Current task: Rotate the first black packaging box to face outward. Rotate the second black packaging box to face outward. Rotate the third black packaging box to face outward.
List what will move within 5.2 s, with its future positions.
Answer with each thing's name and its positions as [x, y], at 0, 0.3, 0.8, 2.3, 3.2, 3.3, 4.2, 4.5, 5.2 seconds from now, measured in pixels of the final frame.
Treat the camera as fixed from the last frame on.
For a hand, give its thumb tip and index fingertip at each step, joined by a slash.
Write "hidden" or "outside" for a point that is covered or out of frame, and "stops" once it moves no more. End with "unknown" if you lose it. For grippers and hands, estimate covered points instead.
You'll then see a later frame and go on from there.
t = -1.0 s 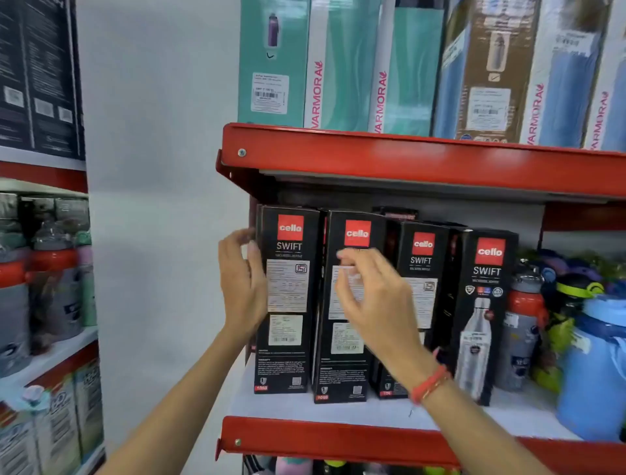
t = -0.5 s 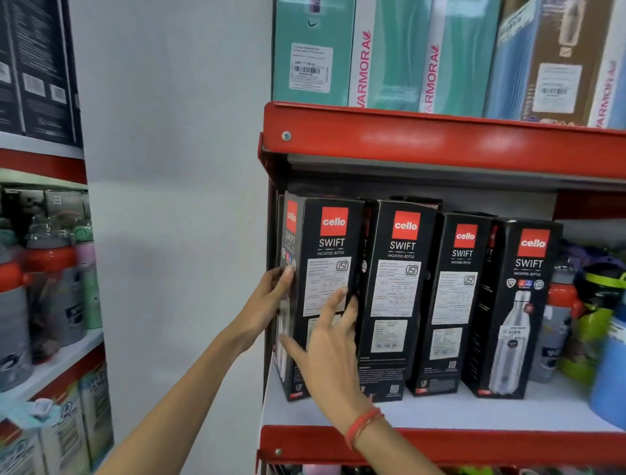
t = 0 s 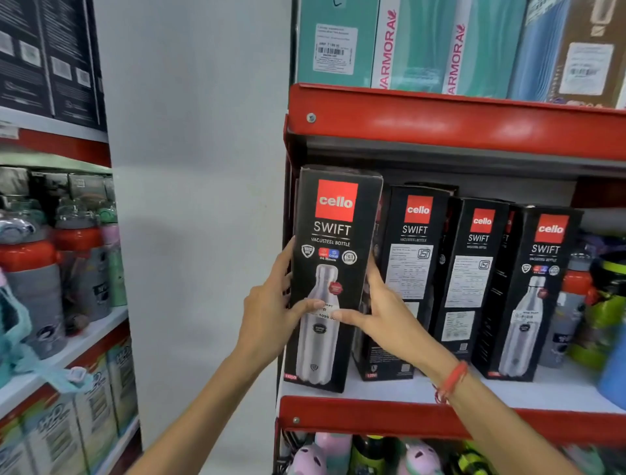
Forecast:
black Cello bottle box: [328, 281] [333, 286] stops
black Cello bottle box: [467, 285] [467, 285] [467, 285] [467, 285] [491, 297] [497, 293] [458, 290] [475, 292] [472, 289]
left hand: [322, 300]/[295, 238] [330, 298]/[298, 240] [342, 277]/[331, 231] [401, 299]/[377, 257] [482, 308]/[450, 269] [498, 311]/[459, 267] [459, 300]/[439, 262] [472, 288]/[447, 262] [301, 324]/[305, 298]
right hand: [327, 312]/[358, 241] [336, 309]/[364, 247] [374, 286]/[434, 259] [420, 303]/[440, 237] [495, 315]/[561, 262] [519, 317]/[573, 254] [486, 303]/[511, 246] [501, 274]/[523, 238] [357, 333]/[371, 301]

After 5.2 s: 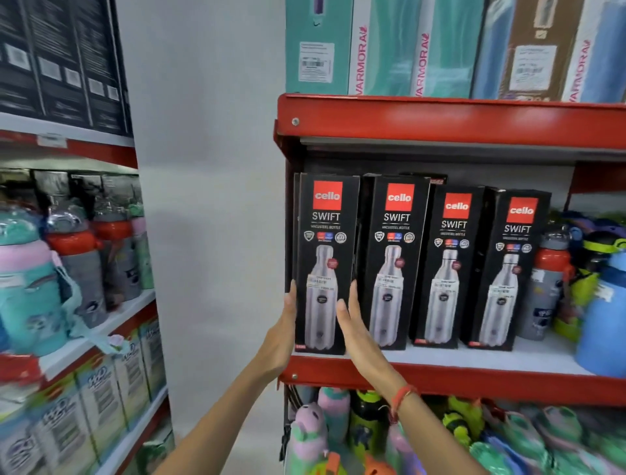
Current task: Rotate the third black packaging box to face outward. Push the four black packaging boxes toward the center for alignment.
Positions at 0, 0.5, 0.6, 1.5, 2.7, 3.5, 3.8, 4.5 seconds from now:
black Cello bottle box: [393, 262] [393, 262] [393, 262] [397, 266] [402, 272] stops
black Cello bottle box: [448, 266] [448, 266] [448, 266] [448, 266] [450, 266] [467, 275] stops
black Cello bottle box: [507, 270] [507, 270] [507, 270] [507, 270] [507, 270] [507, 270] [507, 270] [521, 278]
left hand: [292, 291]/[298, 273] [288, 309]/[295, 284] [287, 306]/[291, 290] [374, 307]/[365, 301] [459, 302]/[432, 294] [475, 332]/[449, 323] [543, 321]/[520, 304] [535, 315]/[499, 309]
right hand: [339, 299]/[354, 275] [336, 322]/[357, 286] [347, 317]/[360, 284] [423, 319]/[420, 297] [473, 313]/[469, 297] [500, 346]/[489, 319] [540, 311]/[524, 294] [543, 324]/[544, 298]

